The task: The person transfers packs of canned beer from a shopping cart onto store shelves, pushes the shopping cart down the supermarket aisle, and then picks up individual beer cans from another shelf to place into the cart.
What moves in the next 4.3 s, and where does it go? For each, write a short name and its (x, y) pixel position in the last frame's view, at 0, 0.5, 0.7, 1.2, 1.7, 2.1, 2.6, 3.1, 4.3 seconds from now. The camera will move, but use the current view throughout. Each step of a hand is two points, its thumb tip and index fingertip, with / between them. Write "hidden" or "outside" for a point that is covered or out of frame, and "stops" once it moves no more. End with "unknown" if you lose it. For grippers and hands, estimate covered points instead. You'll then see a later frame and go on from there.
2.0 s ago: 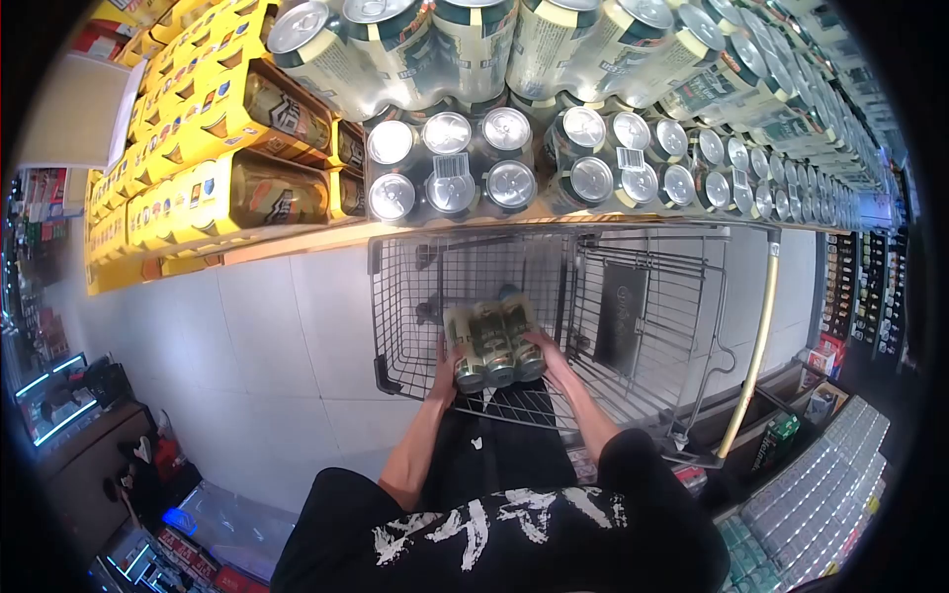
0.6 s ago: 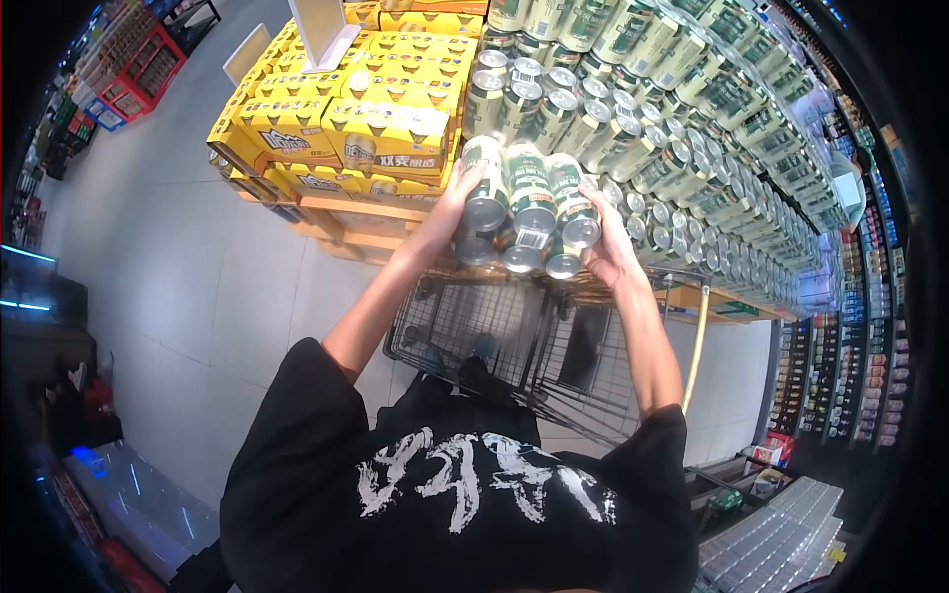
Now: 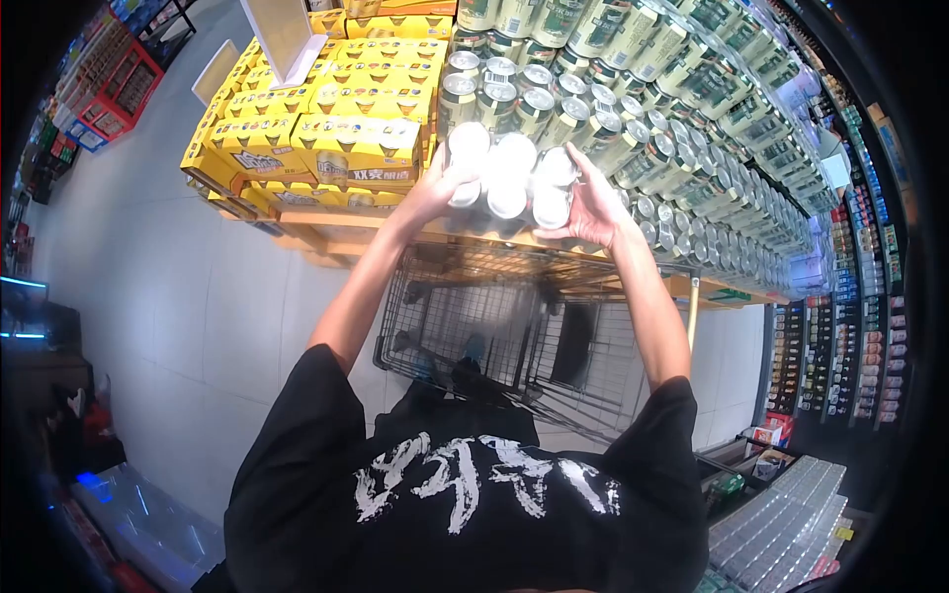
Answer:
green beer six-pack: (509, 178) (507, 161) (505, 160) (497, 159) stops
wire shopping cart: (512, 338) (512, 338) (512, 338) (512, 338) (518, 336) (532, 348) (522, 397) (467, 409) (269, 409)
left hand: (473, 165)/(462, 137) (467, 152)/(456, 138) (460, 157)/(454, 143) (449, 289)/(444, 262) (419, 393)/(429, 374) (476, 424)/(467, 400) (478, 464)/(468, 442) (468, 471)/(448, 458) (364, 475)/(340, 450)
right hand: (571, 153)/(537, 172) (558, 170)/(548, 166) (556, 171)/(550, 167) (581, 291)/(569, 279) (680, 391)/(693, 392) (662, 410)/(661, 414) (653, 438)/(651, 433) (611, 453)/(622, 435) (347, 540)/(344, 532)

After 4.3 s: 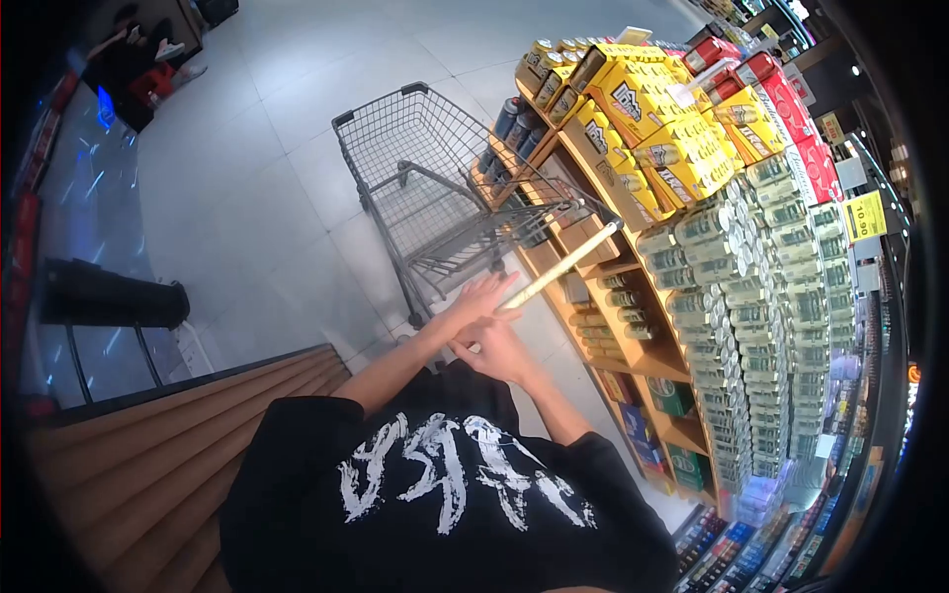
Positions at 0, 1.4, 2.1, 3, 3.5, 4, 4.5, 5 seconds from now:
wire shopping cart: (452, 200) (391, 32) outside outside outside outside outside outside
left hand: (511, 312)/(515, 277) (321, 56)/(319, 65) (366, 4)/(359, 15) outside outside outside outside outside
right hand: (459, 343)/(457, 335) (387, 108)/(398, 108) (405, 49)/(406, 50) (460, 13)/(463, 15) (485, 6)/(492, 5) outside/(496, 3) outside/(513, 0) outside

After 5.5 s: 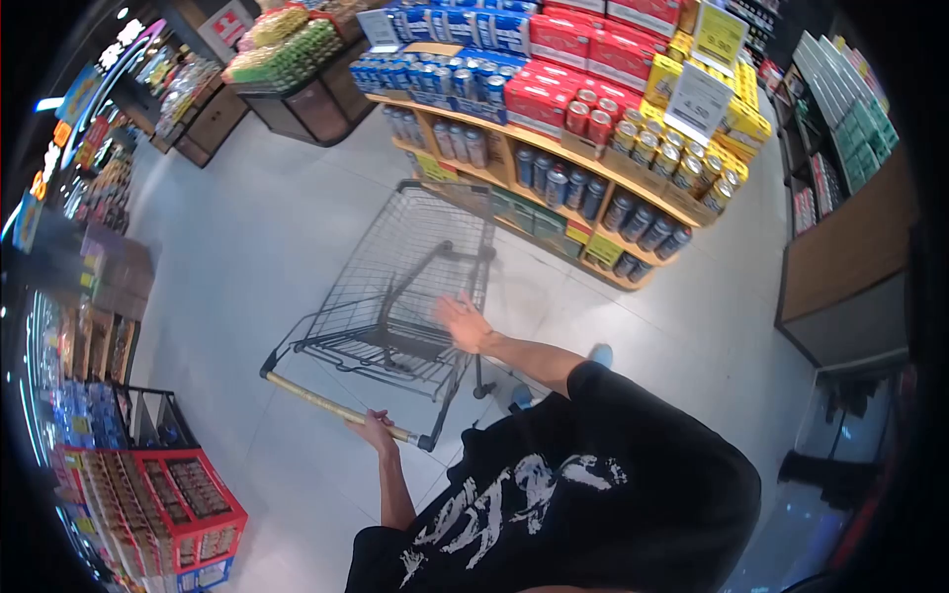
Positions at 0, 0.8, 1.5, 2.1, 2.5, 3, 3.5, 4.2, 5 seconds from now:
wire shopping cart: (393, 311) (407, 327) (473, 312) (535, 307) (564, 294) (574, 288) (578, 283) (583, 273) (582, 270)
gold beer can: (716, 196) (716, 196) (716, 196) (716, 196) (716, 196) (716, 196) (716, 196) (726, 190) (684, 212)
left hand: (370, 412)/(351, 411) (341, 423)/(328, 411) (354, 334)/(354, 335) (430, 265)/(427, 266) (477, 229)/(472, 226) (498, 218)/(494, 215) (498, 220)/(487, 221) (500, 200)/(491, 186) (692, 215)/(692, 218)
right hand: (453, 336)/(436, 315) (469, 369)/(470, 368) (541, 378)/(547, 360) (624, 403)/(633, 380) (647, 407)/(654, 378) (684, 376)/(684, 368) (724, 263)/(732, 258) (718, 192)/(734, 190) (731, 185)/(747, 185)

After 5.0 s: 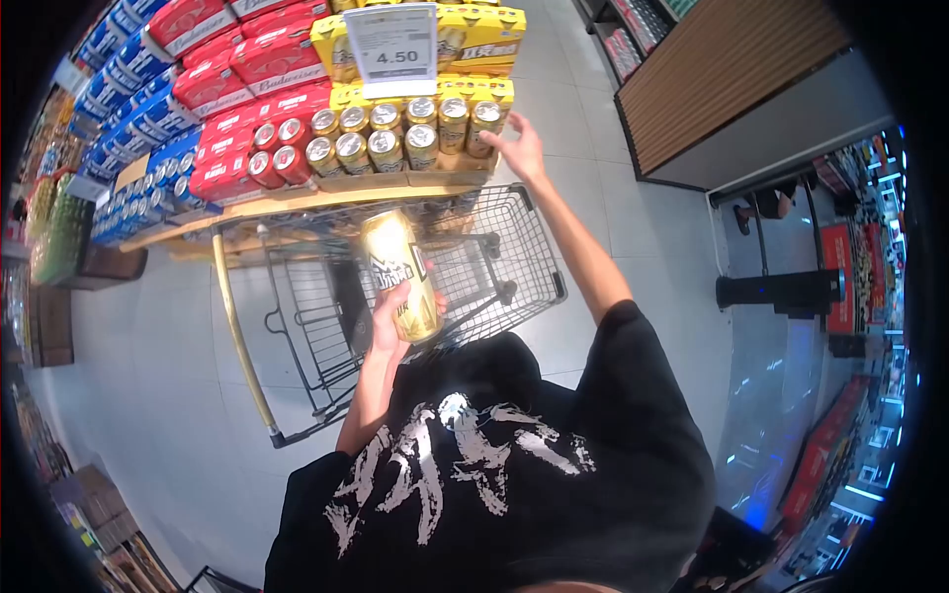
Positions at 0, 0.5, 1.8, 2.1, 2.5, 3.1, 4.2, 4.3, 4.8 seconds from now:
wire shopping cart: (385, 296) (385, 296) (385, 296) (385, 296) (385, 296) (385, 296) (385, 296) (385, 296) (368, 310)
gold beer can: (400, 274) (365, 307) (361, 341) (375, 349) (391, 345) (384, 331) (349, 342) stops
gold beer can: (483, 127) (483, 131) (452, 329) (434, 327) (403, 321) (362, 309) (352, 319) (351, 321) (339, 328)
left hand: (406, 285)/(421, 262) (347, 302)/(392, 290) (387, 342)/(349, 317) (392, 348)/(366, 329) (400, 348)/(385, 331) (396, 346)/(388, 327) (319, 365)/(309, 352) (268, 385)/(250, 378) (245, 386)/(238, 384)
right hand: (483, 136)/(513, 114) (475, 129)/(502, 110) (461, 302)/(471, 268) (447, 325)/(445, 292) (428, 326)/(414, 298) (393, 321)/(377, 307) (396, 340)/(379, 315) (399, 337)/(387, 316) (502, 296)/(501, 268)

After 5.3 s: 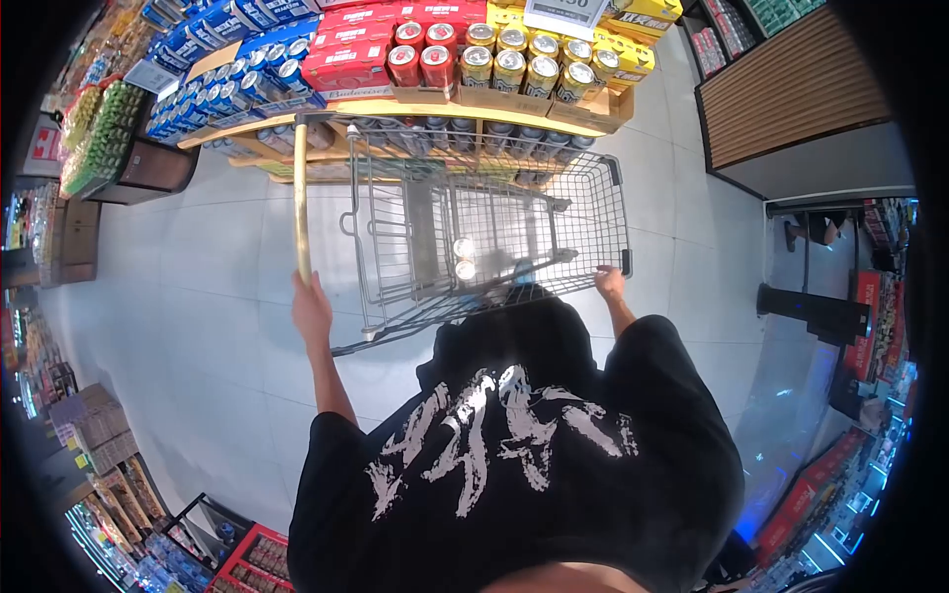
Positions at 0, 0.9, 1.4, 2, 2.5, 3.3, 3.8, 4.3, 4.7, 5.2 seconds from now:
wire shopping cart: (463, 234) (449, 223) (429, 241) stops
gold beer can: (601, 70) (601, 70) (609, 77) (617, 85) (623, 88) (624, 169) (553, 203) (543, 224) (516, 230) (482, 223)
gold beer can: (574, 83) (574, 83) (574, 83) (582, 85) (605, 48) (523, 214) (473, 235) (413, 245) (388, 227) (411, 230)
left hand: (315, 275)/(305, 274) (294, 270)/(264, 259) (516, 132)/(501, 87) (591, 103)/(572, 64) (639, 62)/(600, 27) (471, 175)/(524, 165) (427, 219)/(469, 206) (383, 218)/(402, 217) (410, 230)/(380, 218) (419, 236)/(403, 219)
right hand: (597, 275)/(596, 270) (613, 99)/(629, 79) (601, 83)/(621, 60) (605, 92)/(623, 71) (606, 92)/(625, 75) (619, 119)/(583, 138) (560, 156)/(529, 181) (544, 195)/(537, 191) (516, 246)/(525, 208) (493, 245)/(496, 218)

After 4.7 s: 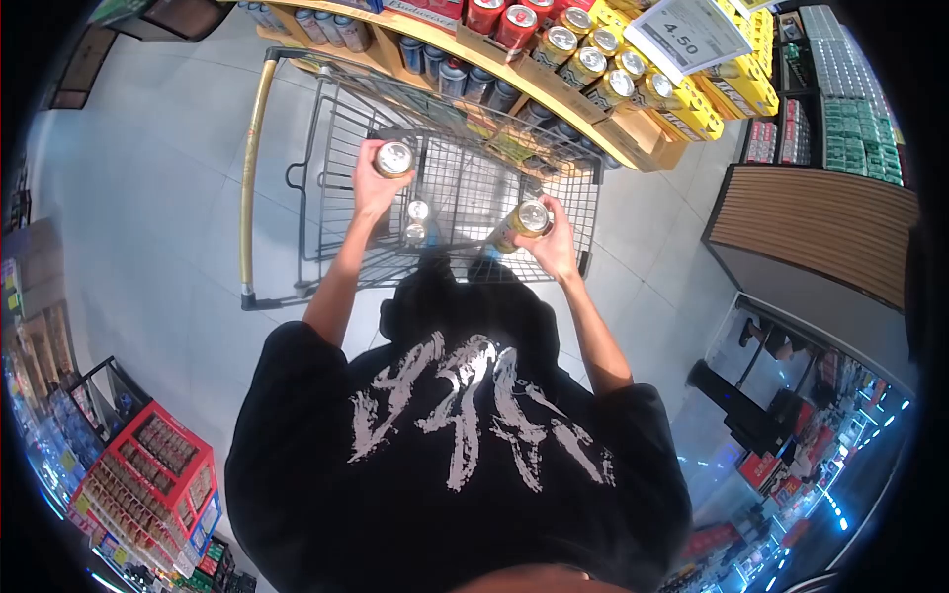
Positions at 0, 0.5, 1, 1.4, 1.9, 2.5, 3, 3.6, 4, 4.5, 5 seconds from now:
wire shopping cart: (423, 190) (423, 190) (423, 190) (423, 190) (423, 190) (423, 190) (423, 181) (436, 169) (437, 162) (444, 154) (442, 146)
gold beer can: (523, 225) (486, 196) (441, 145) (420, 136) (418, 134) (435, 135) stops
gold beer can: (393, 162) (410, 168) (415, 180) (415, 181) (419, 179) (430, 160) stops
gold beer can: (652, 90) (652, 90) (652, 90) (652, 90) (652, 90) (652, 90) (652, 90) (652, 90) (652, 90) (654, 94) (662, 112)
left hand: (414, 173)/(389, 148) (415, 178)/(407, 155) (414, 193)/(417, 168) (416, 195)/(420, 170) (419, 190)/(416, 168) (267, 158)/(249, 146) (265, 133)/(253, 133) (273, 108)/(258, 109) (273, 95)/(258, 95) (271, 92)/(253, 77) (428, 190)/(432, 176)
right hand: (512, 237)/(537, 204) (484, 220)/(500, 196) (442, 170)/(455, 151) (420, 164)/(430, 143) (411, 162)/(428, 144) (511, 236)/(514, 227) (532, 269)/(539, 273) (519, 274)/(523, 261) (563, 199)/(560, 190) (644, 92)/(677, 94) (649, 104)/(674, 105)

